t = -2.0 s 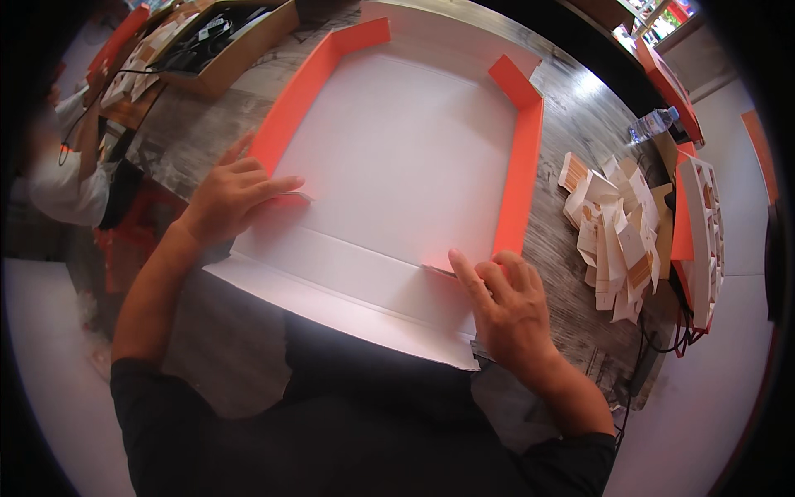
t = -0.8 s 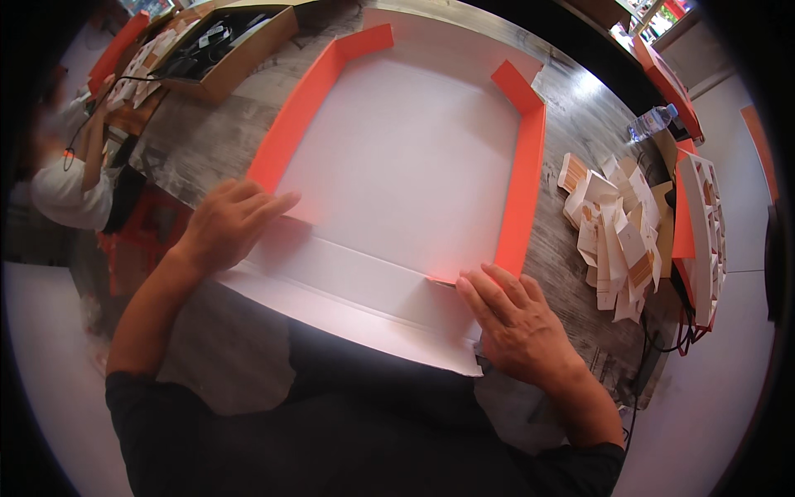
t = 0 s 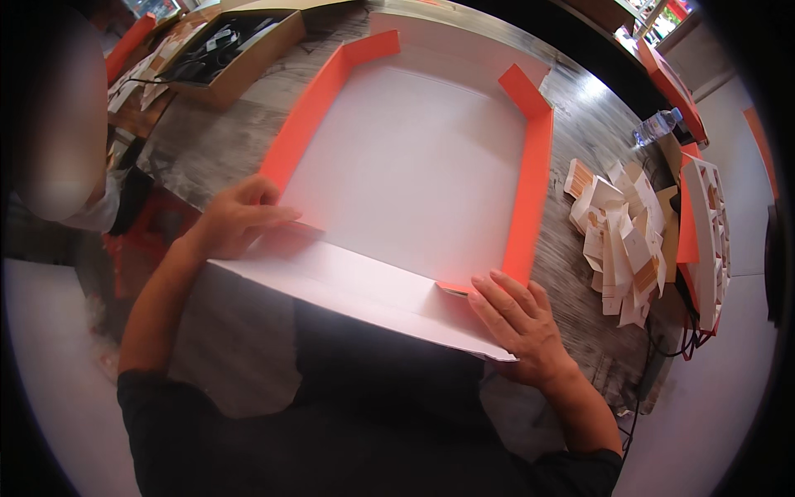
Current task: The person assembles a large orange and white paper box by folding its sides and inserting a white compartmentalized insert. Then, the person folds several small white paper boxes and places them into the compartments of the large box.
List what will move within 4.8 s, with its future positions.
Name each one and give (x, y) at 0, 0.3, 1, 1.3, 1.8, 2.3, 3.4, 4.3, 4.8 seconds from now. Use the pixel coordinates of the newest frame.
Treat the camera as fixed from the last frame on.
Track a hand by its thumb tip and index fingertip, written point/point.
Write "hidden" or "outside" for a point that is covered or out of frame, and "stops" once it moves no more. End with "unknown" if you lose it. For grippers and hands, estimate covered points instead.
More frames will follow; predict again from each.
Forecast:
large orange and white paper box: (404, 186) (402, 178) (400, 170) (401, 173) (396, 148) (395, 148) (402, 154) (404, 159) (402, 171)
left hand: (273, 221)/(295, 214) (268, 233)/(289, 222) (247, 228)/(269, 202) (265, 221)/(253, 216) (285, 213)/(292, 200) (301, 249)/(320, 179) (310, 263)/(329, 177) (327, 257)/(328, 221) (375, 272)/(348, 243)
right hand: (493, 349)/(471, 298) (492, 325)/(480, 297) (497, 302)/(549, 242) (495, 308)/(551, 242) (488, 290)/(482, 248) (486, 268)/(486, 213) (477, 291)/(468, 255) (472, 290)/(462, 277) (468, 308)/(470, 295)

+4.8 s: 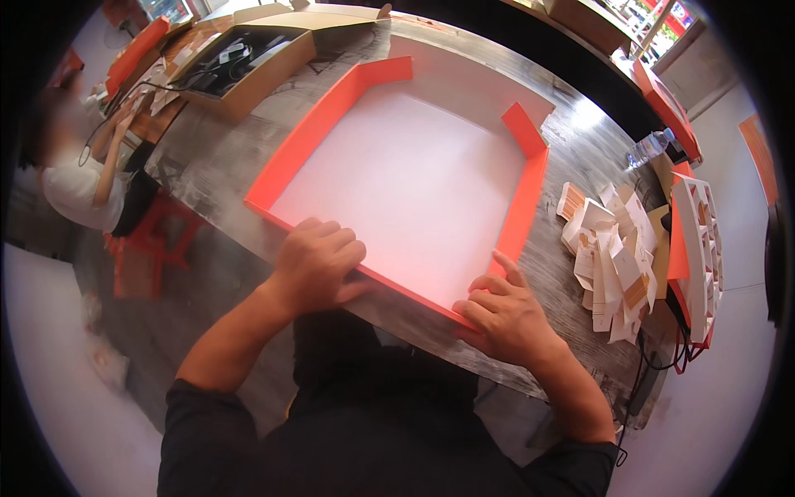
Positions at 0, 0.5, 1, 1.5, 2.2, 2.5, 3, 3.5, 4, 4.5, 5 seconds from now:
large orange and white paper box: (404, 193) (399, 186) (393, 172) (392, 194) (386, 191) (387, 201) (387, 196) (387, 184) (388, 174) stops
left hand: (375, 287)/(351, 259) (385, 338)/(347, 293) (313, 259)/(297, 210) (364, 281)/(341, 271) (287, 292)/(284, 264) (268, 271)/(271, 252) (271, 267)/(280, 247) (214, 251)/(232, 191) (277, 261)/(260, 213) (273, 250)/(269, 219) (306, 264)/(296, 212)
right hand: (463, 324)/(465, 311) (467, 306)/(469, 259) (480, 272)/(477, 240) (505, 303)/(504, 282) (528, 284)/(533, 277) (499, 340)/(504, 332) (505, 318)/(512, 297) (513, 268)/(530, 235) (490, 272)/(509, 229) (506, 253)/(500, 232) (494, 269)/(494, 228)

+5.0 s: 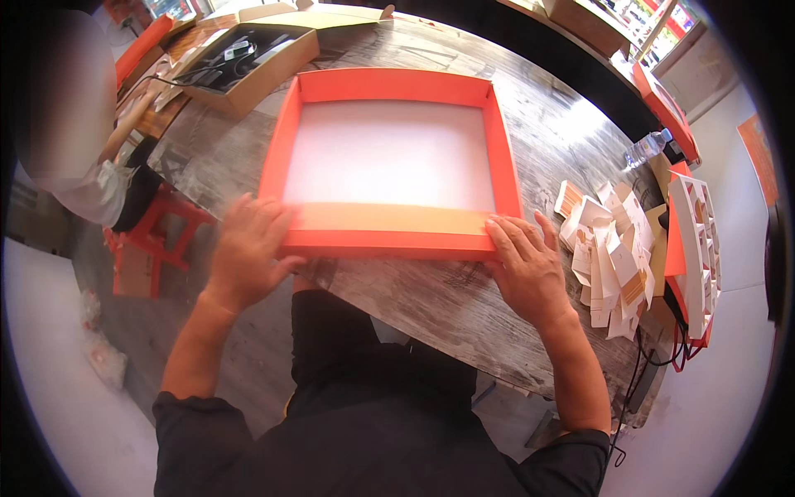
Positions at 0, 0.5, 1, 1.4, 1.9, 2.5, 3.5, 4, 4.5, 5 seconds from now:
large orange and white paper box: (390, 164) (389, 164) (401, 172) (419, 183) (424, 189) (417, 186) (423, 194) (430, 196) stops
left hand: (306, 257)/(297, 205) (313, 255)/(295, 233) (342, 254)/(324, 227) (348, 262)/(328, 230) (363, 270)/(336, 237) (358, 273)/(340, 246) (362, 278)/(337, 250) (353, 274)/(333, 243) (350, 269)/(331, 242) (357, 274)/(337, 245)
right hand: (492, 264)/(491, 223) (471, 258)/(477, 226) (473, 273)/(469, 256) (462, 308)/(466, 286) (494, 128)/(502, 110) (430, 99)/(435, 86) (545, 154)/(529, 126) (547, 152)/(542, 144) (531, 155)/(533, 145) (486, 117)/(482, 115)

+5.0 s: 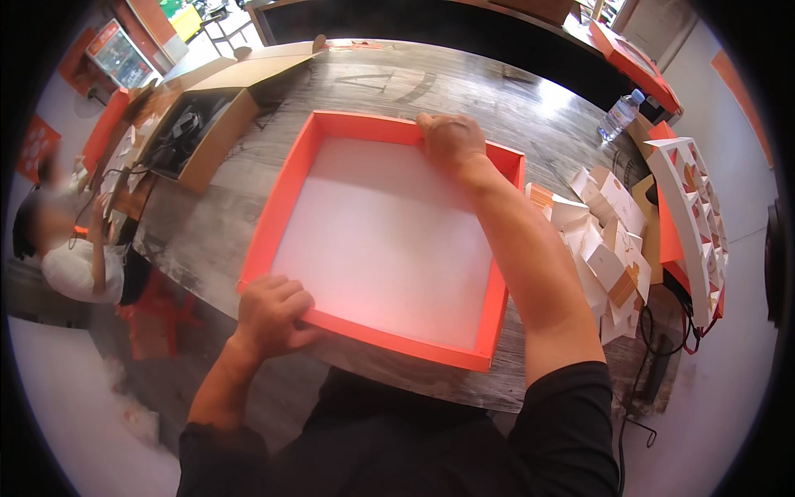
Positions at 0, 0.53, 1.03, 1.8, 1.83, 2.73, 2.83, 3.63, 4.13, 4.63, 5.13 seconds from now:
large orange and white paper box: (385, 236) (387, 232) (401, 230) (410, 228) (410, 227) (409, 218) (409, 217) (411, 217) (411, 217) (411, 216) (388, 207)
white compartment insert: (689, 224) (689, 224) (689, 224) (689, 224) (689, 224) (689, 224) (689, 224) (689, 224) (689, 224) (696, 212) (692, 188)
small white paper box with brown band: (619, 271) (619, 271) (619, 271) (627, 268) (626, 267) (624, 255) (629, 234) (630, 214) stops
left hand: (327, 330)/(302, 308) (360, 345)/(344, 298) (367, 337)/(360, 275) (386, 344)/(392, 301) (386, 344)/(392, 300) (385, 327)/(391, 287) (385, 325)/(392, 286) (387, 323)/(392, 286) (389, 325)/(392, 286) (386, 322)/(399, 286) (389, 327)/(377, 259)
right hand: (433, 134)/(430, 131) (413, 145)/(413, 136) (478, 325)/(498, 322) (614, 274)/(644, 265) (609, 275)/(642, 264) (607, 273)/(640, 257) (620, 271)/(647, 261) (551, 287)/(565, 261) (572, 283)/(594, 258) (692, 267)/(711, 253) (706, 277)/(718, 253)

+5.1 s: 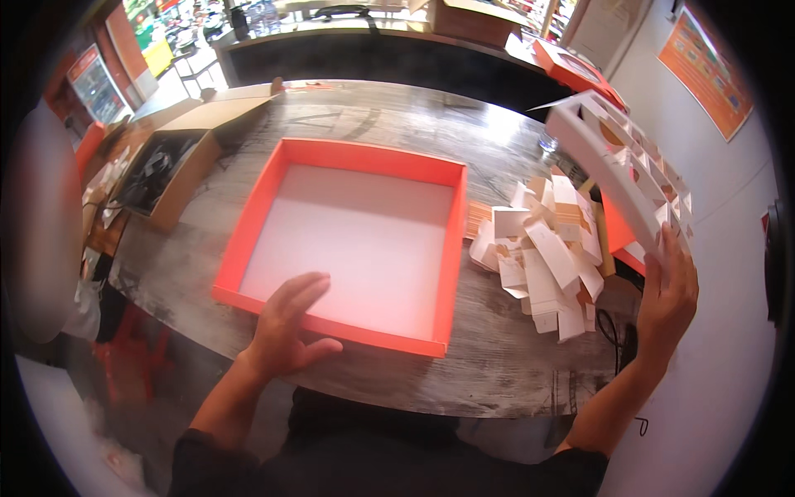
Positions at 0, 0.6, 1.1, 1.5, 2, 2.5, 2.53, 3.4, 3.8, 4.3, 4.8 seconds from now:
large orange and white paper box: (350, 242) (350, 242) (350, 242) (350, 242) (350, 242) (350, 242) (350, 242) (350, 242) (332, 229) (337, 231) (338, 238)
white compartment insert: (625, 174) (352, 248) (349, 273) (354, 273) (346, 256) (332, 234) (330, 235) (333, 225) (334, 228) (339, 230) (339, 237)
left hand: (341, 343)/(323, 280) (283, 417)/(272, 346) (240, 291)/(238, 252) (231, 293)/(234, 267) (247, 307)/(240, 288) (240, 312)/(227, 294) (240, 312)/(227, 293) (245, 292)/(240, 274) (260, 307)/(259, 286) (283, 318)/(280, 290) (317, 322)/(319, 295)
right hand: (653, 253)/(663, 227) (437, 322)/(416, 309) (476, 305)/(460, 299) (497, 265)/(481, 256) (473, 343)/(489, 285) (459, 299)/(464, 255) (457, 298)/(461, 255) (448, 286)/(447, 262) (436, 305)/(440, 291) (421, 324)/(419, 305) (504, 290)/(522, 257)

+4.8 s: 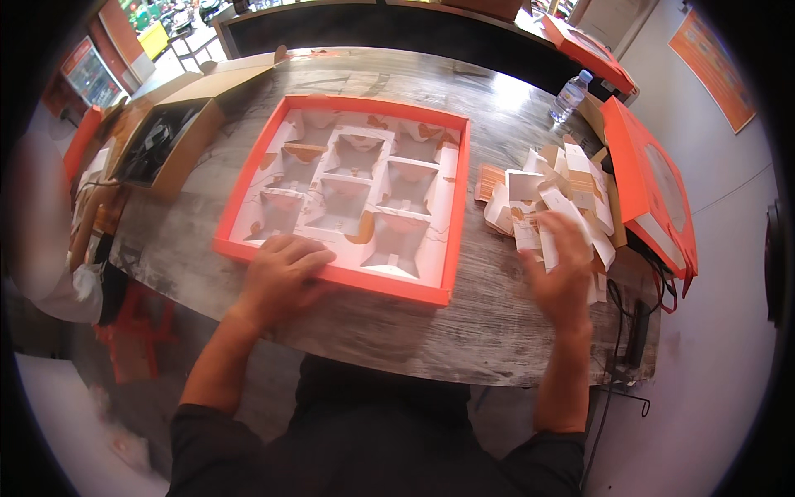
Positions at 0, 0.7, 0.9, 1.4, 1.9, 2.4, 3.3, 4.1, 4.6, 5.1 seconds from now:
large orange and white paper box: (352, 196) (358, 191) (352, 192) (348, 186) (348, 178) (342, 170) (328, 175) (341, 155) (370, 136) (407, 112)
white compartment insert: (352, 196) (354, 191) (350, 192) (348, 186) (351, 178) (344, 170) (336, 176) (346, 158) (375, 138) (410, 114)
small white paper box with brown band: (550, 246) (555, 253) (566, 256) (560, 267) (546, 275) (495, 232) (502, 224) (498, 229) (406, 257) (393, 232)
left hand: (327, 285)/(330, 256) (300, 280)/(312, 243) (372, 325)/(370, 267) (369, 317)/(385, 290) (307, 307)/(327, 291) (247, 261)/(254, 246) (362, 288)/(360, 254) (311, 284)/(292, 249) (313, 204)/(314, 191) (345, 150)/(349, 140)
right hand: (522, 254)/(540, 220) (544, 284)/(565, 254) (567, 293)/(579, 260) (572, 290)/(595, 250) (581, 292)/(601, 249) (529, 251)/(553, 206) (539, 243)/(554, 208) (530, 250)/(534, 219) (457, 263)/(463, 214) (439, 240)/(442, 201)

